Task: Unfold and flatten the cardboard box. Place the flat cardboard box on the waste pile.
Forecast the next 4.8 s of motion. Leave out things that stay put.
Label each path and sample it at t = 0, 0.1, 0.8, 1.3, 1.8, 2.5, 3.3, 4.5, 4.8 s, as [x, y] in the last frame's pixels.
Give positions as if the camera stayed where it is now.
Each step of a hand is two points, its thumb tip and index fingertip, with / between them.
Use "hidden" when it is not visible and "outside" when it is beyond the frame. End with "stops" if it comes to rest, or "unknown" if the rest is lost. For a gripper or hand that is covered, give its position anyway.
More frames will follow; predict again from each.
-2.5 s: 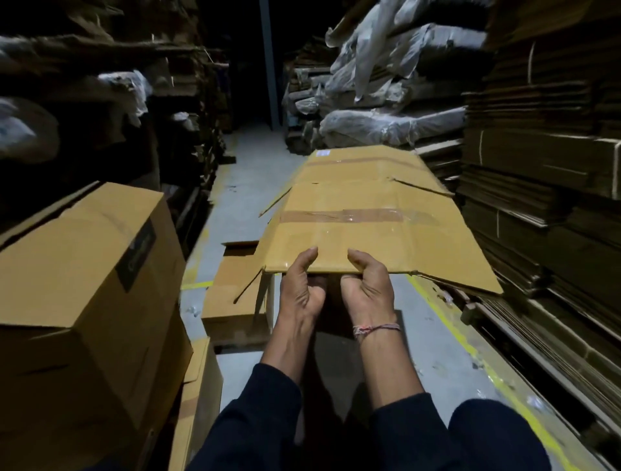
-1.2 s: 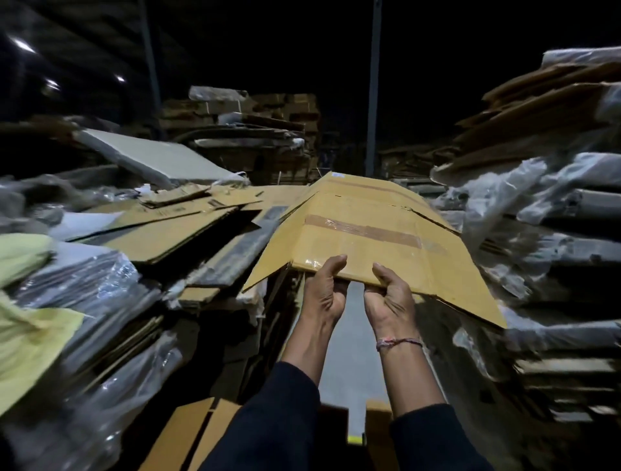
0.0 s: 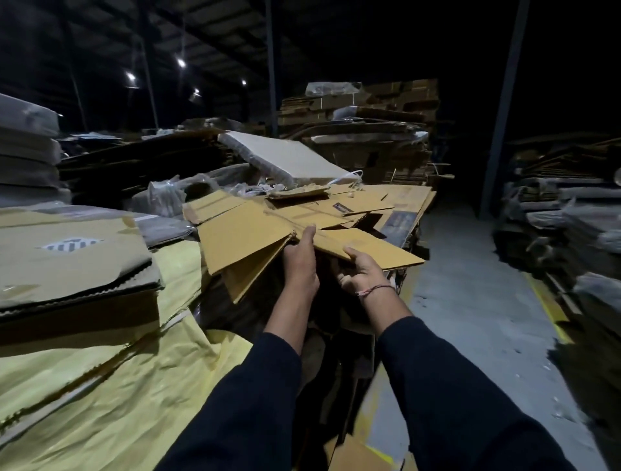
Crompton ceiling fan cardboard box: [355, 457] [355, 457] [355, 457] [355, 457] [355, 457] [355, 457] [355, 457] outside outside
left hand: [317, 231]/[319, 238] [315, 228]/[318, 239] [359, 241]/[367, 248] [318, 234]/[314, 252] [326, 252]/[320, 225] [321, 291]/[313, 253] outside/[379, 464] outside outside
right hand: [336, 249]/[337, 253] [339, 246]/[340, 248] [366, 246]/[362, 246] [316, 285]/[329, 243] [309, 266]/[329, 238] [318, 305]/[327, 263] outside outside outside

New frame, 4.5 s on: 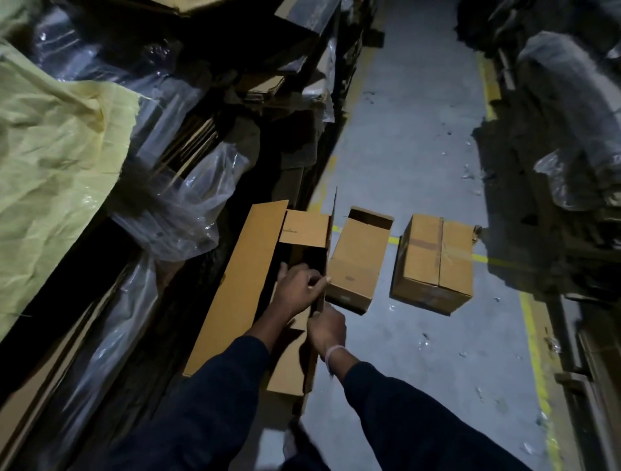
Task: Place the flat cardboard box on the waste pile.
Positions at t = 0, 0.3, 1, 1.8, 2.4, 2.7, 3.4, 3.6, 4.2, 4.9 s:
Crompton ceiling fan cardboard box: [272, 296] [304, 306] [552, 344] [454, 388] [440, 428] outside outside outside outside outside
left hand: [326, 278]/[317, 286] [269, 316]/[252, 281] [369, 301]/[377, 269] [381, 366]/[380, 349] [382, 369]/[381, 350] [389, 392]/[383, 370] [395, 414]/[402, 412] [413, 418]/[415, 422] [378, 403]/[364, 395] [387, 431]/[388, 413]
right hand: [318, 318]/[316, 315] [343, 316]/[334, 320] [502, 357]/[493, 357] [468, 408]/[464, 405] [459, 403]/[460, 398] [448, 420]/[450, 414] [375, 452]/[390, 428] [405, 433]/[408, 426] [443, 446]/[442, 443] [423, 464]/[419, 465]

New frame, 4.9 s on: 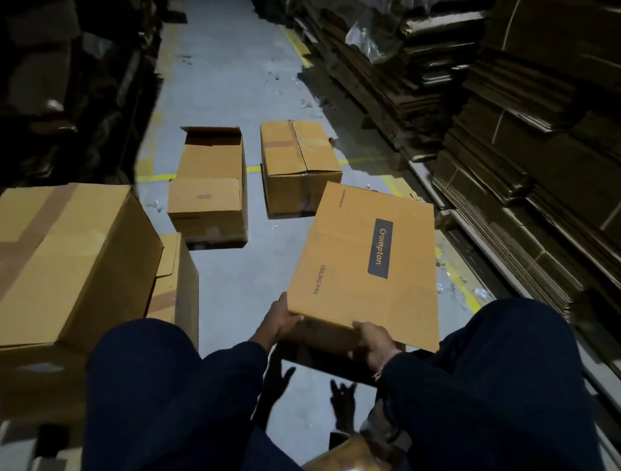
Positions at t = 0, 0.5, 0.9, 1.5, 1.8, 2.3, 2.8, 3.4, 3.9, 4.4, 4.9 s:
Crompton ceiling fan cardboard box: [364, 267] [367, 265] [385, 268] [390, 275] [388, 277] [348, 254] [286, 273] [291, 297] [298, 316] [299, 307] [299, 307]
left hand: [300, 321]/[295, 303] [293, 300]/[305, 295] [326, 289]/[332, 282] [320, 303]/[318, 296] [325, 303]/[315, 314] [301, 274]/[284, 283] [272, 326]/[228, 315] [283, 350]/[236, 337] [300, 313]/[277, 282] [293, 296]/[287, 273] [297, 281]/[281, 260]
right hand: [352, 326]/[350, 332] [318, 308]/[350, 291] [331, 268]/[380, 274] [363, 282]/[405, 281] [372, 284]/[410, 282] [368, 255]/[390, 246] [323, 312]/[332, 290] [332, 354]/[354, 347] [307, 312]/[326, 286] [293, 268]/[290, 253] [288, 254]/[301, 234]

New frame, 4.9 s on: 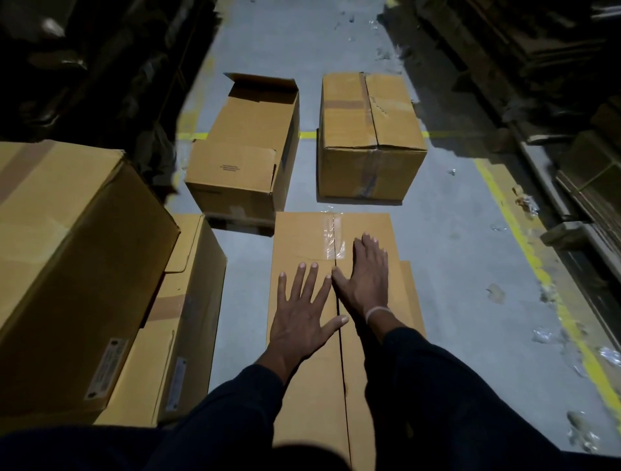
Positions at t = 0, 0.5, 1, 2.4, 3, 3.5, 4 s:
strip of clear tape: [333, 236] [331, 230] [340, 225] [353, 251] [323, 288] [328, 281] [348, 280]
left hand: [344, 315]/[326, 276] [342, 315]/[325, 275] [338, 275]/[328, 244] [340, 260]/[357, 232] [326, 272]/[322, 275] [331, 268]/[336, 262] [342, 273]/[349, 261]
right hand: [336, 267]/[358, 241] [335, 251]/[338, 244] [350, 221]/[349, 223] [362, 252]/[361, 248] [381, 260]/[378, 259] [358, 328]/[341, 305] [369, 293]/[363, 287]

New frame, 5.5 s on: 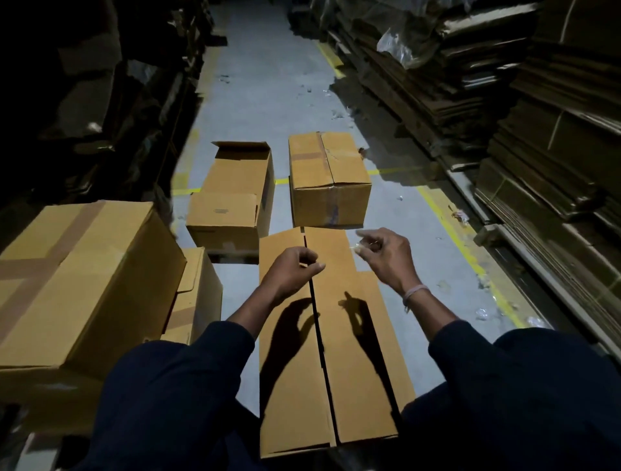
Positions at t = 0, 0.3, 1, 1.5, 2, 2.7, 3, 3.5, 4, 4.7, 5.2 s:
Crompton ceiling fan cardboard box: [325, 338] [325, 338] [325, 338] [320, 335] [327, 337] [340, 332] [340, 304] [343, 300] [346, 303] [332, 277] [329, 278]
strip of clear tape: [358, 248] [393, 235] hidden hidden hidden hidden hidden hidden hidden hidden hidden
left hand: [324, 262]/[318, 257] [329, 284]/[321, 268] [315, 294]/[313, 271] [315, 325]/[282, 299] [323, 343]/[275, 309] [326, 359]/[273, 329] [317, 307]/[286, 293] [307, 326]/[303, 328] [318, 399]/[289, 364] [267, 338]/[275, 349] [269, 338]/[271, 346]
right hand: [358, 249]/[358, 235] [392, 236]/[392, 230] [375, 261]/[376, 241] [311, 330]/[349, 297] [341, 311]/[356, 296] [409, 298]/[407, 315] [410, 265]/[408, 275] [409, 304]/[409, 309] [423, 339]/[425, 359] [425, 329]/[415, 338] [416, 342]/[409, 348]

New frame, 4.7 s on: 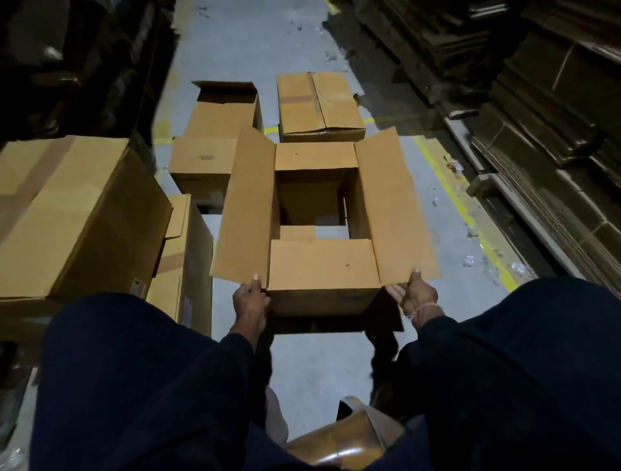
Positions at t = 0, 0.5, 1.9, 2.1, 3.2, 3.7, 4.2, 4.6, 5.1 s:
Crompton ceiling fan cardboard box: [322, 223] [319, 224] [313, 230] [314, 234] [328, 236] [339, 234] [346, 233] [337, 242] [354, 211]
left hand: [257, 278]/[265, 289] [259, 279]/[261, 288] [254, 270]/[267, 282] [259, 275]/[272, 283] [287, 281]/[291, 296] unknown
right hand: [411, 268]/[401, 278] [402, 282]/[395, 288] [329, 260]/[345, 273] [324, 310]/[332, 277] [324, 300]/[346, 296] [258, 250]/[285, 249] [287, 233]/[285, 238] [292, 291]/[290, 263] [402, 284]/[373, 257]

